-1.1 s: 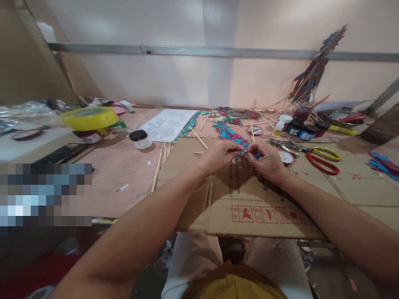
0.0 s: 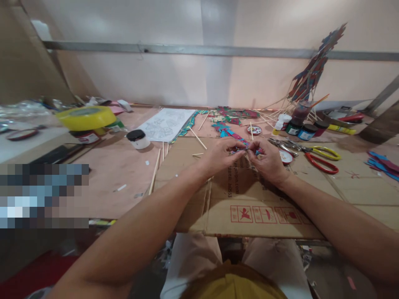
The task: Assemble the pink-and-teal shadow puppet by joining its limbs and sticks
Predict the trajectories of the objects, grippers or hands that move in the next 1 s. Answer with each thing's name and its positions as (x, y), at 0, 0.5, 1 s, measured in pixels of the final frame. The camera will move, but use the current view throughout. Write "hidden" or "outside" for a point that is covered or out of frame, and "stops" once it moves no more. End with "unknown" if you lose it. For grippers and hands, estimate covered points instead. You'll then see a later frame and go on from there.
thin wooden stick: (198, 154) (193, 163) (192, 166)

